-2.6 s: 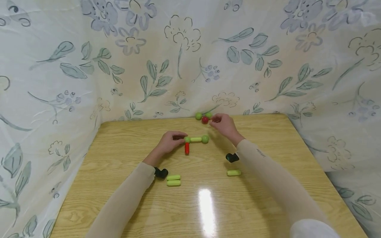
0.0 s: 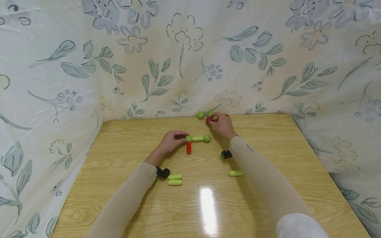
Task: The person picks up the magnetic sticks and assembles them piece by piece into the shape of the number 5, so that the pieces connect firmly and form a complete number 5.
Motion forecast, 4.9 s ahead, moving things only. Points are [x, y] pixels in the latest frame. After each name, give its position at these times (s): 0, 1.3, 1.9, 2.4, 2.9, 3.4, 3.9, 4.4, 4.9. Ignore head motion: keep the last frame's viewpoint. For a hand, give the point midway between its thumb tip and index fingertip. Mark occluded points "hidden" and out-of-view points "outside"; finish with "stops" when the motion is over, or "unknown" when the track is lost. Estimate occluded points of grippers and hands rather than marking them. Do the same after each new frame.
red magnetic ball: [208, 120] [212, 123] [212, 124] [212, 127] [209, 131] [205, 139] [201, 146] [197, 151] [184, 156]
right hand: [211, 120] [214, 122] [215, 125] [215, 127] [212, 131] [208, 139] [205, 146] [200, 152] [198, 155]

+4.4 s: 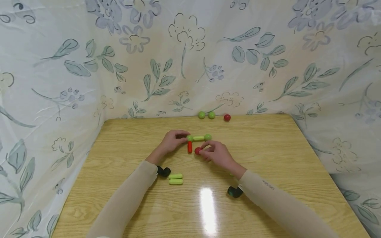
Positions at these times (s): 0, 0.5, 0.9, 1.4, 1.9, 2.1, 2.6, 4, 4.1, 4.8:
red magnetic ball: [198, 151] [185, 156] [186, 156] [191, 156] stops
left hand: [190, 137] [190, 137] [190, 136] [191, 136] [192, 136] [193, 136] [192, 137] [191, 135] [190, 135] [186, 147]
right hand: [201, 152] [199, 155] [186, 160] [190, 159] [191, 159] [191, 159] [191, 160] [192, 156] [194, 155] [213, 149]

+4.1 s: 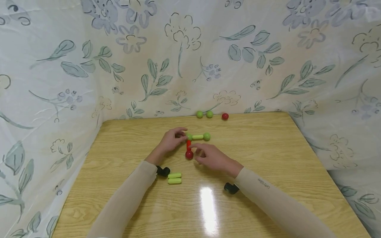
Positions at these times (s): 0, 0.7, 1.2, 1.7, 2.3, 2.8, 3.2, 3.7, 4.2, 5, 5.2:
light green magnetic stick: hidden [235, 171] [235, 171] [235, 171] [234, 170] [233, 167] [228, 163] [221, 157] [214, 153] [204, 151] [203, 152]
left hand: [189, 134] [185, 146] [188, 154] stops
right hand: [193, 153] [211, 147] [227, 147] [234, 163] [235, 170] [234, 167] [230, 164] [222, 158] [216, 154] [206, 151] [204, 152]

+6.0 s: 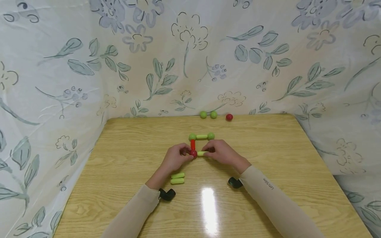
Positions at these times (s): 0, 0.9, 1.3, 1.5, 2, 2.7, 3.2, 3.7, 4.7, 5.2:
right hand: [204, 154] [205, 154] [209, 150] [213, 144] [225, 128] [233, 116] [231, 115] [230, 117] [230, 118] [231, 119]

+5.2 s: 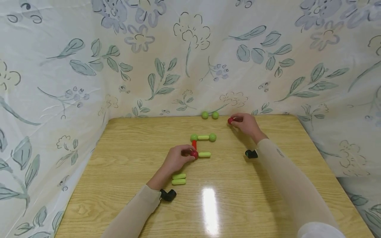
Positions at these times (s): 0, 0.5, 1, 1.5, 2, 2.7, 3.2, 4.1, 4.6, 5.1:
red magnetic ball: [230, 121] [230, 124] [228, 127] [227, 135] [224, 141] [220, 149] [217, 152] [215, 155] stops
right hand: [233, 120] [232, 123] [231, 126] [230, 134] [227, 140] [222, 148] [219, 151] [217, 154] stops

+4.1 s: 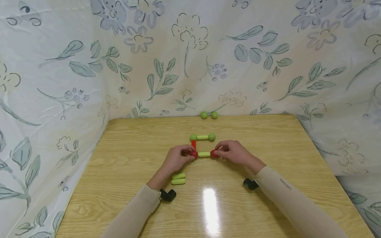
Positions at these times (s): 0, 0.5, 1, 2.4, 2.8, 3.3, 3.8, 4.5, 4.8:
light green magnetic stick: [179, 176] [179, 176] [179, 176] [179, 176] [179, 176] [179, 176] [178, 173] [179, 171] [183, 169]
left hand: [196, 155] [196, 155] [196, 154] [196, 150] [195, 148] [185, 155] [180, 173] [181, 172] [185, 169]

